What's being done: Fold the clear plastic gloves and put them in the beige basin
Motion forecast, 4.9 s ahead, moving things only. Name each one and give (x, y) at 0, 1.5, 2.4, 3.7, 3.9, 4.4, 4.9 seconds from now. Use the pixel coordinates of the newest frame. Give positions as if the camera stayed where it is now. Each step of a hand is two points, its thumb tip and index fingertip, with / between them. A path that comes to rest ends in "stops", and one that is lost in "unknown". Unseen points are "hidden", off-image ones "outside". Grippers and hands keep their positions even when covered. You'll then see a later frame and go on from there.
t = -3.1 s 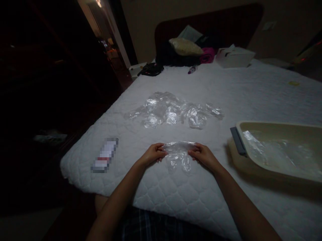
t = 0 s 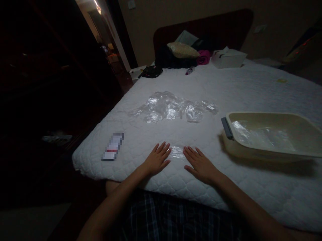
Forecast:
clear plastic glove: (177, 153) (180, 152) (181, 151) (178, 142) (178, 141) (176, 140) (173, 142)
left hand: (169, 161)/(172, 149) (173, 172)/(180, 167) (171, 158)/(177, 154) (176, 145)/(175, 151) (176, 145)/(175, 150) (175, 144)/(174, 151) (162, 143)/(162, 142)
right hand: (186, 168)/(182, 152) (187, 148)/(182, 145) (192, 157)/(185, 152) (185, 148)/(186, 147) (185, 148)/(184, 144) (182, 150)/(177, 146) (183, 150)/(178, 145)

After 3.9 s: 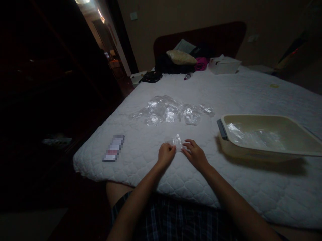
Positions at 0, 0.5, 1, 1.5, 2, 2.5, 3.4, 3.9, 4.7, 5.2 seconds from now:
left hand: (175, 146)/(173, 152) (173, 145)/(173, 152) (162, 144)/(162, 144) (170, 151)/(168, 145) (174, 146)/(173, 142) (175, 146)/(176, 145) (169, 144)/(168, 140) (166, 142)/(166, 140) (174, 152)/(178, 144) (175, 150)/(178, 144)
right hand: (184, 149)/(182, 146) (181, 151)/(175, 147) (181, 151)/(177, 146) unknown

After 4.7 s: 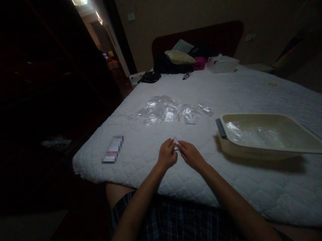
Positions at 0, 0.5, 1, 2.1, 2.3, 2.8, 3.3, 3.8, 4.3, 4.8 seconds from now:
clear plastic glove: (177, 143) (177, 143) (178, 145) (246, 123) (281, 114) (270, 133) (270, 131) (264, 131) (262, 133) (259, 133)
left hand: (173, 152)/(177, 143) (175, 150)/(177, 144) (174, 150)/(176, 145) (171, 146)/(171, 144) (171, 146)/(171, 144) (174, 146)/(172, 144) (173, 147)/(172, 145) (173, 147)/(173, 146) stops
right hand: (182, 152)/(176, 144) (182, 150)/(177, 141) (180, 152)/(177, 147) (235, 123)/(229, 124) (269, 117)/(264, 121) (267, 130)/(264, 130) (272, 129)/(267, 126) (268, 130)/(264, 129) (266, 131)/(262, 133) (263, 141)/(253, 134)

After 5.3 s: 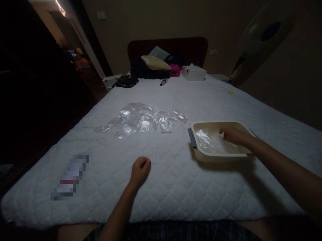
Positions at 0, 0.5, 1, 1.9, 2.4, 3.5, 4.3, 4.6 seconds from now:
clear plastic glove: (167, 124) (167, 124) (170, 135) (150, 159) (146, 164) (140, 162) (149, 168) (153, 169)
left hand: (149, 161)/(150, 164) (149, 162)/(150, 165) (150, 161)/(150, 165) (144, 161)/(146, 159) (139, 156)/(140, 167) (135, 157)/(137, 157) (132, 158)/(132, 161) (128, 156)/(132, 158)
right hand: (225, 137)/(219, 135) (169, 136)/(168, 133) (166, 146)/(166, 143) (155, 160)/(155, 155) (147, 167)/(150, 165) (162, 156)/(158, 154) (161, 159)/(161, 157) (166, 155)/(165, 156)

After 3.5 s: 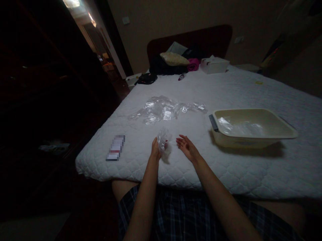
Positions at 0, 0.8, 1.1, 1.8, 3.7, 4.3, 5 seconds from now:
clear plastic glove: (164, 144) (172, 148) (175, 150) (178, 144) (170, 151) (178, 158) (174, 159)
right hand: (185, 137)/(181, 136) (184, 140)/(184, 139) (188, 137)/(187, 138) (192, 135)/(191, 135) (183, 140)/(183, 139) unknown

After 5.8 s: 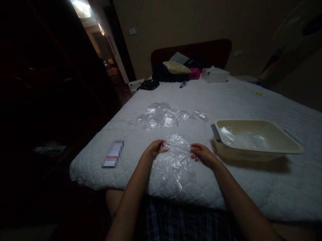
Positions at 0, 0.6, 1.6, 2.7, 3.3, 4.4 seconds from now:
clear plastic glove: (176, 160) (175, 159) (174, 155) (175, 151) (176, 150) (173, 152)
left hand: (164, 141)/(166, 142) (164, 141)/(163, 142) (154, 150)/(154, 149) (154, 154)/(157, 153) (157, 157)/(159, 155) (161, 154)/(159, 152)
right hand: (191, 150)/(192, 146) (194, 151)/(195, 147) (196, 149)/(195, 146) (159, 165)/(155, 165) (168, 152)/(165, 151) (173, 153)/(171, 155)

